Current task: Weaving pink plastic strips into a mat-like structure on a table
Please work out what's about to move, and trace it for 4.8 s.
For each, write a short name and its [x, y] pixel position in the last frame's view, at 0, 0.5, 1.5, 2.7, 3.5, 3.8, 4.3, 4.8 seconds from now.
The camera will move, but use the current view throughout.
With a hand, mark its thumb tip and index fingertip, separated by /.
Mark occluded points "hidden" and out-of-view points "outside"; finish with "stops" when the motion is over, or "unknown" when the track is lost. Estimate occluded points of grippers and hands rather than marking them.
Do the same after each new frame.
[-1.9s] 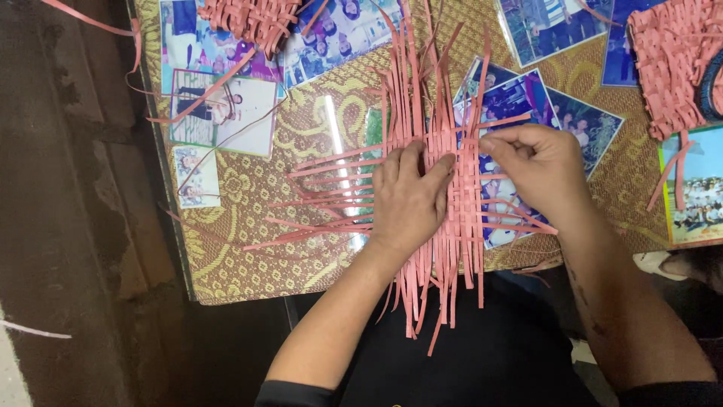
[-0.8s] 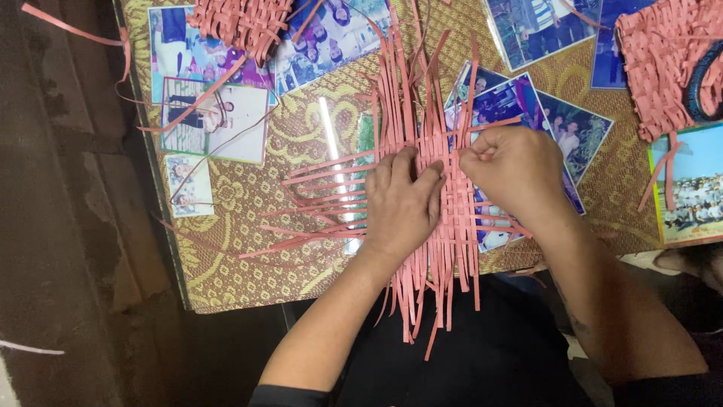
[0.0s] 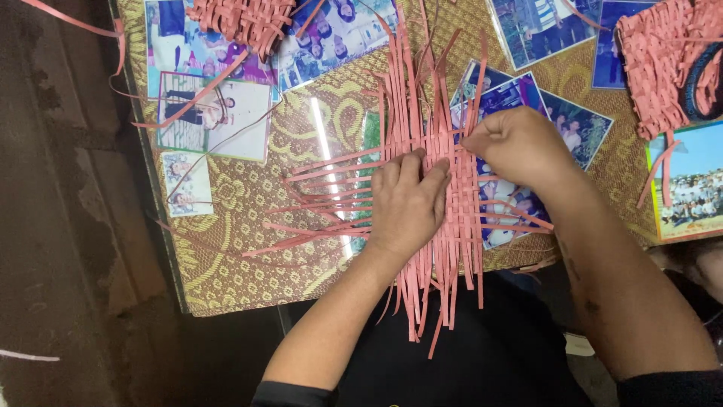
left hand: [447, 178]/[444, 166] [447, 181]/[444, 161] [447, 179]/[436, 164] [438, 169]/[431, 159] [428, 165]/[417, 169] [442, 166]/[419, 172] [425, 162]/[418, 172] [436, 160]/[432, 166]
right hand: [470, 149]/[468, 160] [466, 153]/[467, 158] [475, 164]/[474, 151] [484, 156]/[483, 155] [488, 157]/[483, 148] [480, 157]/[477, 152] [480, 164]/[478, 157] [460, 156]/[458, 148]

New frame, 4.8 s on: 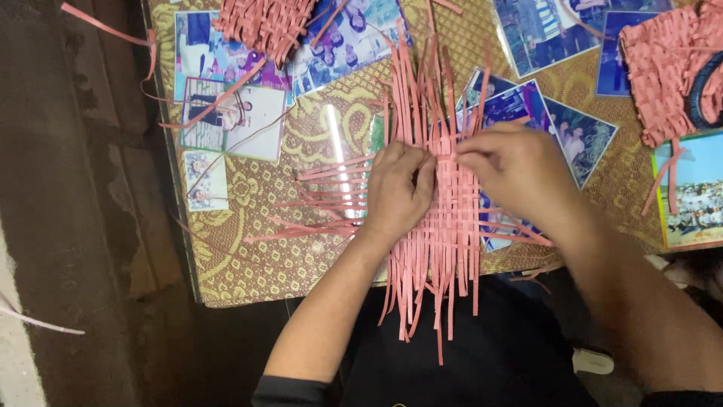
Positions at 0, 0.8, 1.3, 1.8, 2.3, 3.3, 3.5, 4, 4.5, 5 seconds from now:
left hand: [434, 162]/[430, 168] [447, 181]/[439, 156] [446, 180]/[436, 159] [444, 179]/[432, 159] [447, 177]/[430, 166] [432, 169]/[430, 159] [433, 170]/[433, 160] [434, 166]/[436, 153] [435, 165]/[429, 167] [436, 165]/[435, 148]
right hand: [457, 158]/[454, 151] [451, 157]/[452, 155] [447, 163]/[455, 162] [456, 161]/[459, 158] [460, 156]/[465, 156] [461, 154]/[459, 158] [459, 155]/[456, 155] [457, 154]/[460, 153] [453, 156]/[451, 152] [484, 155]/[484, 148]

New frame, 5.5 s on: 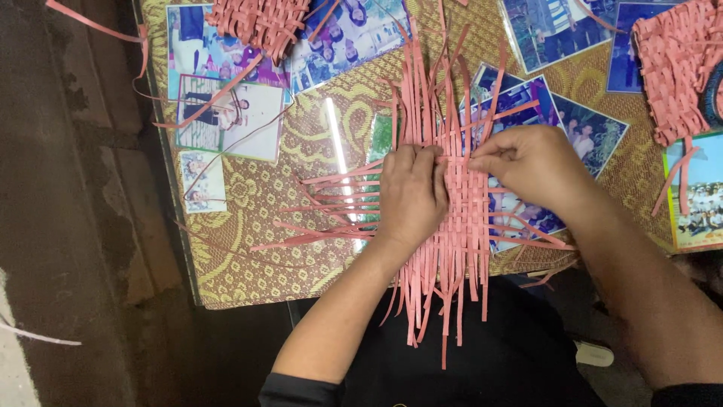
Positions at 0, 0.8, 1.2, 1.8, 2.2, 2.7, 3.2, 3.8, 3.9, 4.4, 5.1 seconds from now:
left hand: [441, 162]/[438, 152] [428, 170]/[433, 155] [457, 173]/[444, 163] [454, 174]/[442, 166] [454, 175]/[440, 165] [451, 176]/[437, 160] [447, 181]/[444, 159] [444, 183]/[441, 160] [444, 183]/[441, 160] [445, 185]/[440, 166] [445, 186]/[440, 167]
right hand: [469, 163]/[474, 157] [479, 158]/[480, 154] [481, 160]/[481, 152] [486, 170]/[485, 156] [479, 167]/[480, 156] [466, 198]/[471, 166] [455, 204]/[456, 175] [484, 164]/[483, 162] [481, 164]/[484, 165] [476, 160]/[480, 157] [469, 171]/[474, 162]

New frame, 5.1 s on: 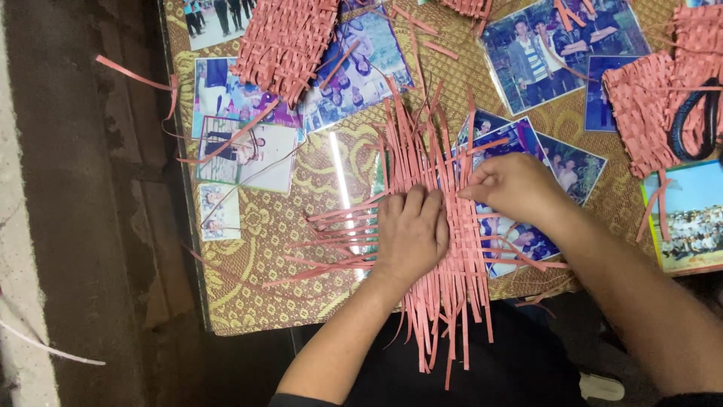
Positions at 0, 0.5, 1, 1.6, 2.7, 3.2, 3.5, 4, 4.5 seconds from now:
single pink plastic strip: [458, 194] [464, 197] [467, 196] [467, 197] [458, 197] [461, 197] [457, 199] [443, 196] [443, 195]
left hand: [443, 212]/[438, 195] [466, 231]/[440, 192] [466, 225]/[439, 194] [469, 226]/[441, 195] [435, 206]/[433, 194] [443, 210]/[439, 201] [437, 211]/[430, 208] [411, 210]/[408, 202] [417, 206]/[416, 208]
right hand: [464, 199]/[469, 190] [464, 215]/[469, 192] [471, 209]/[473, 193] [478, 197]/[483, 198] [468, 203]/[480, 200] [476, 197]/[478, 195] [466, 204]/[479, 201] [466, 199]/[480, 196] [467, 198]/[481, 194]

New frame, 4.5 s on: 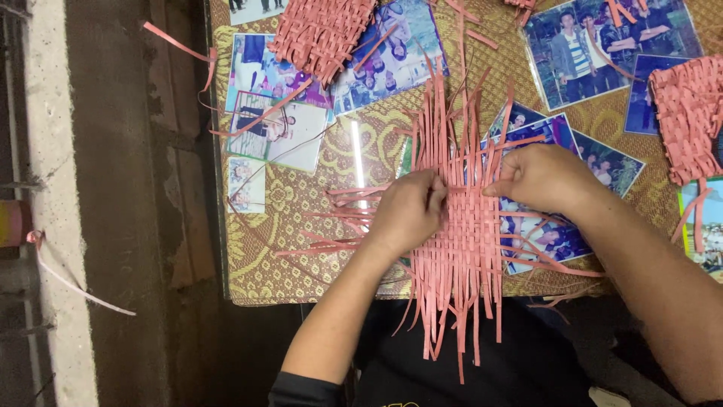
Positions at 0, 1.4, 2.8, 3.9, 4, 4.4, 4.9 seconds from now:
single pink plastic strip: [469, 189] [449, 199] [455, 194] [457, 191] stops
right hand: [494, 194]/[508, 192] [457, 205]/[459, 195] [465, 197]/[459, 202] [464, 189]/[473, 196] [464, 187]/[471, 191] [462, 185]/[468, 184] [461, 186]/[465, 192]

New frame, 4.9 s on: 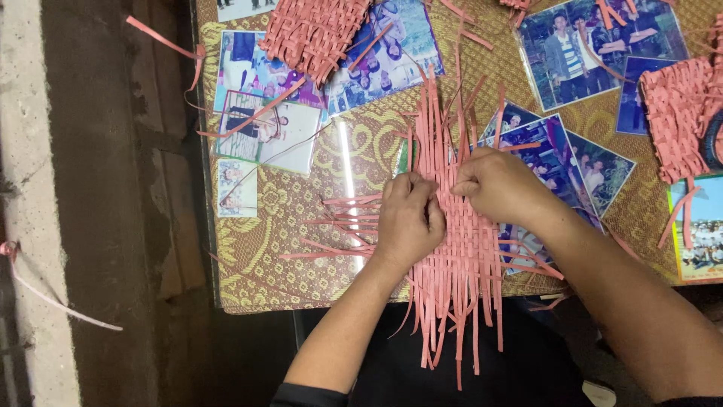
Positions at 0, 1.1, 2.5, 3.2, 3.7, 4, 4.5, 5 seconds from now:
left hand: [433, 205]/[436, 191] [439, 203]/[439, 193] [439, 201]/[440, 187] [440, 199]/[443, 185] [442, 198]/[437, 200] [437, 199]/[431, 206] [446, 197]/[436, 190] [433, 193]/[436, 190]
right hand: [459, 189]/[462, 195] [456, 188]/[462, 194] [463, 204]/[464, 206] [460, 194]/[459, 193] [460, 195]/[459, 193] [469, 206]/[462, 192] [455, 197]/[454, 193] [463, 196]/[463, 190]

